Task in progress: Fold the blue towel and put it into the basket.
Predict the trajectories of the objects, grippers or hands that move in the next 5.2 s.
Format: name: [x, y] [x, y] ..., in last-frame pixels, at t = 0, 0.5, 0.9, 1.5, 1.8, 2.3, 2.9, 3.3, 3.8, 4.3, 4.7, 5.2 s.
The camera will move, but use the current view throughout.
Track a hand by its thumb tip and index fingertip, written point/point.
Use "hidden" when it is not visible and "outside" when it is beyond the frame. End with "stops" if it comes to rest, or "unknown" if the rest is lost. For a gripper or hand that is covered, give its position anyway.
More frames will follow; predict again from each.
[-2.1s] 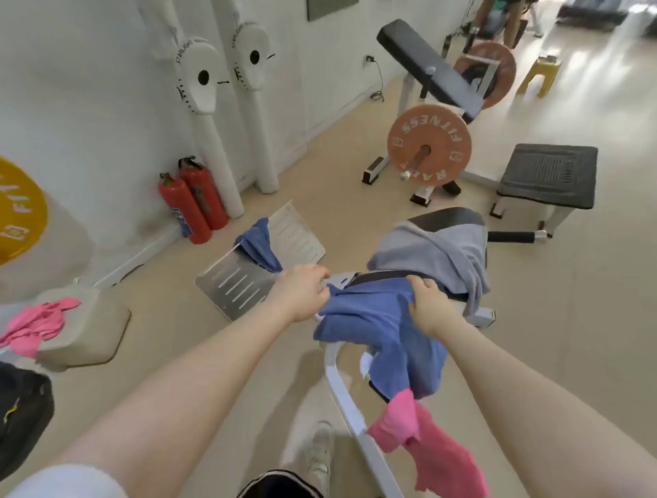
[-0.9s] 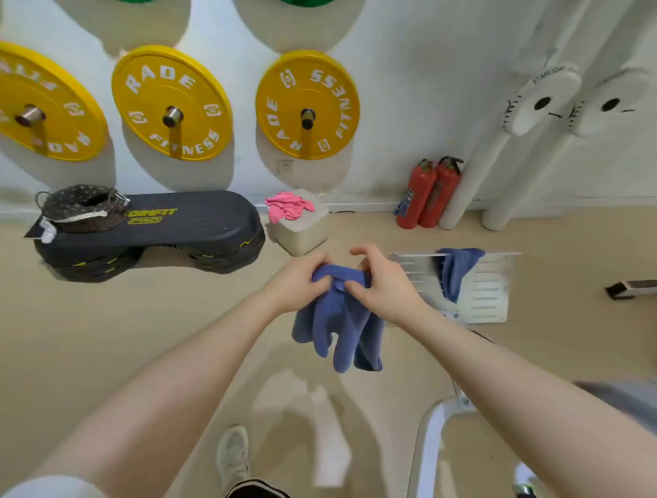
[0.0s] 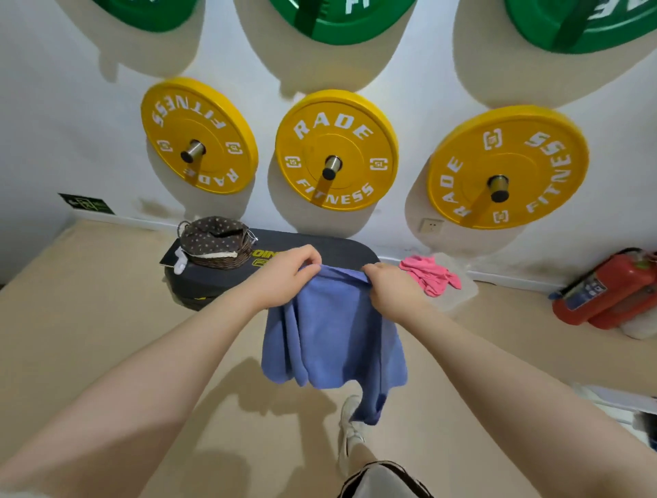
blue towel: [334, 334] [316, 215] [313, 254] [321, 282] [315, 276] [314, 272] [302, 271] [298, 279] [294, 273] [297, 269] stops
left hand: [317, 262]/[318, 267] [281, 196]/[283, 201] [286, 229]/[285, 230] [302, 248]/[298, 252] [298, 244]/[296, 235] [266, 271]/[260, 269] [264, 267]/[260, 266] [243, 273]/[243, 261] [318, 266]/[322, 258] [337, 267]/[341, 256] stops
right hand: [382, 286]/[372, 283] [359, 208]/[353, 214] [348, 237]/[349, 246] [352, 254]/[349, 255] [339, 244]/[340, 242] [271, 269]/[272, 261] [280, 239]/[275, 242] [272, 247]/[267, 232] [332, 270]/[342, 268] [353, 269]/[356, 271] [350, 268]/[353, 268] [352, 269]/[361, 265]

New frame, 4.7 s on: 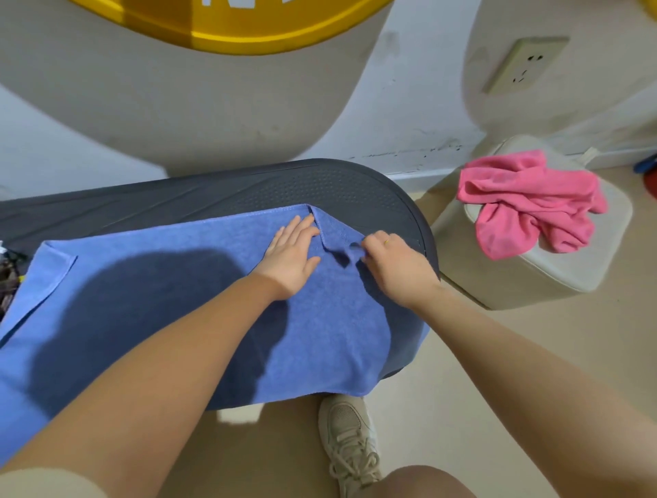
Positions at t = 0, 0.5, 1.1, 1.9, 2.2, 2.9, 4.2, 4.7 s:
blue towel: [200, 303] [201, 304] [222, 323] [210, 342] [188, 341] [88, 314] [210, 273] [208, 273]
left hand: [317, 253]/[318, 226] [322, 254]/[322, 218] [157, 304]/[167, 294] outside outside outside [297, 293]/[305, 279] [233, 378]/[223, 353]
right hand: [363, 251]/[368, 247] [376, 259]/[384, 229] [166, 281]/[181, 269] [68, 259]/[65, 253] [42, 265]/[65, 237] outside [305, 189]/[304, 184] [304, 368]/[305, 326]

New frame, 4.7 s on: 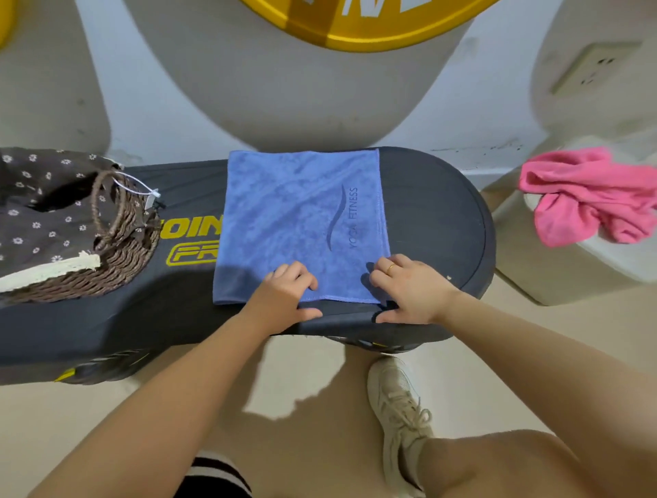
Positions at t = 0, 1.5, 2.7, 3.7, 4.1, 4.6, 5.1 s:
blue towel: [303, 226] [298, 234] [306, 259] [309, 239] [306, 232] [307, 236] [312, 239]
left hand: [315, 313]/[306, 294] [195, 295]/[220, 287] [277, 203]/[256, 176] [250, 181]/[245, 165] [340, 255]/[328, 217] [356, 277]/[348, 238] [372, 297]/[375, 255]
right hand: [375, 311]/[375, 279] [384, 297]/[380, 291] [364, 176]/[369, 177] [385, 145]/[380, 133] [392, 239]/[395, 235] [382, 278]/[387, 280] [405, 273]/[423, 266]

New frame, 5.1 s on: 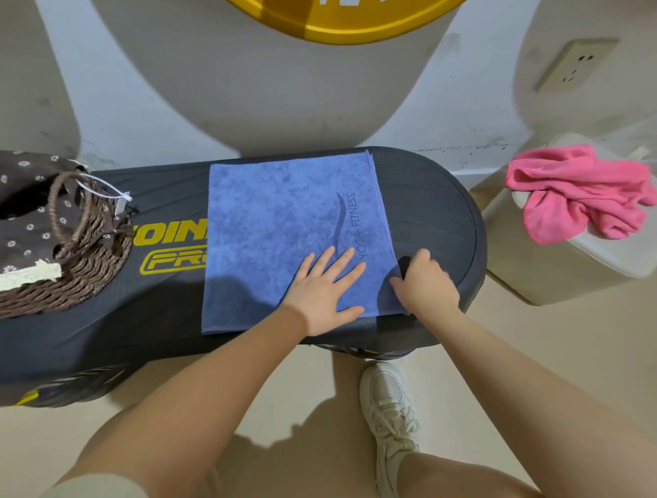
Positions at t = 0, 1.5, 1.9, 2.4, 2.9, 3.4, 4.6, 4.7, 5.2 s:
blue towel: [298, 241] [298, 244] [298, 245] [305, 230] [304, 228] [300, 227] [293, 223] [284, 224] [269, 226]
left hand: [362, 302]/[364, 256] [248, 303]/[236, 293] [204, 238]/[209, 239] [214, 186]/[219, 199] [212, 191]/[209, 195] [279, 234]/[257, 198] [339, 222]/[338, 193] [325, 210]/[326, 187] [284, 204]/[284, 193]
right hand: [396, 274]/[413, 267] [394, 291]/[391, 275] [379, 224]/[371, 233] [378, 186]/[377, 192] [374, 176]/[382, 181] [304, 235]/[301, 205] [358, 216]/[360, 212] [341, 210]/[343, 191] [285, 217]/[289, 218]

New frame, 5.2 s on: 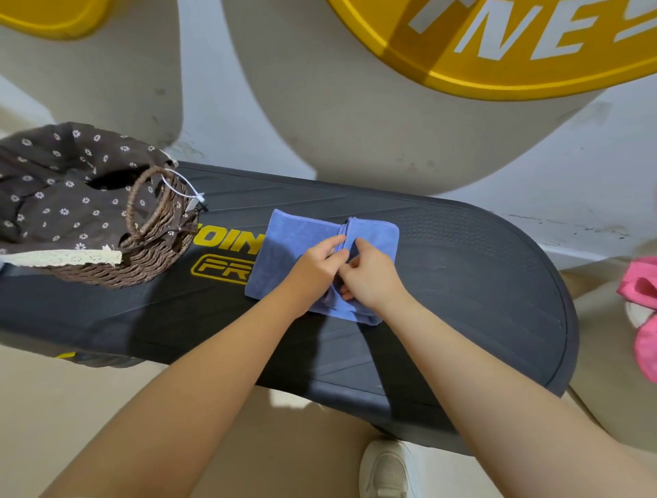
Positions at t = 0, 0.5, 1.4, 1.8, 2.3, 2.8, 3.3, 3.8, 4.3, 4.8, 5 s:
blue towel: [323, 265] [321, 263] [358, 264] [367, 265] [363, 266] [362, 251] [254, 214] [118, 178] [83, 197] [80, 188] [83, 189]
left hand: [346, 247]/[349, 232] [297, 256]/[267, 231] [383, 283]/[378, 252] [386, 305]/[360, 264] [360, 326]/[351, 280] [347, 278]/[348, 261] [130, 174]/[197, 175] [50, 172]/[41, 139] outside [38, 222]/[57, 217] [49, 232]/[69, 219]
right hand: [343, 260]/[347, 264] [319, 281]/[350, 235] [382, 231]/[383, 231] [383, 237]/[409, 231] [402, 266]/[373, 229] [389, 293]/[369, 233] [211, 177]/[210, 175] [61, 127]/[66, 107] [53, 159]/[69, 156] [78, 192]/[69, 186] [90, 206]/[71, 186]

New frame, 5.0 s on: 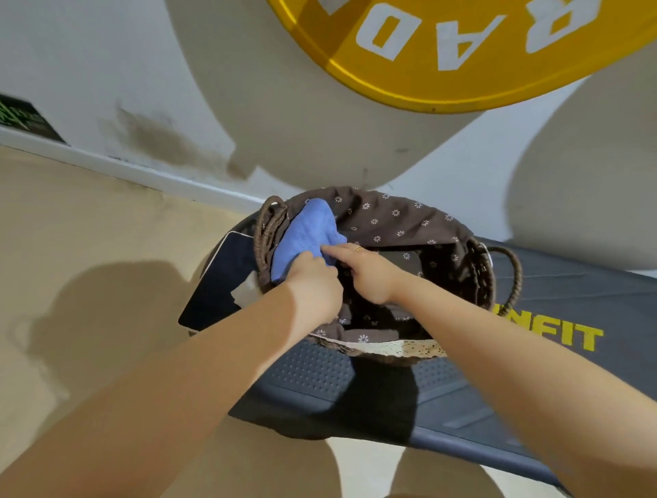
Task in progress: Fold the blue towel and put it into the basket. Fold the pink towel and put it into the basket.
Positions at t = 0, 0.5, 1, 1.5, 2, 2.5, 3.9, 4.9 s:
blue towel: [308, 241] [293, 243] stops
left hand: [332, 299]/[330, 281] [563, 254]/[550, 241] outside outside outside outside outside outside
right hand: [360, 270]/[326, 244] [564, 249]/[554, 230] outside outside outside outside outside outside

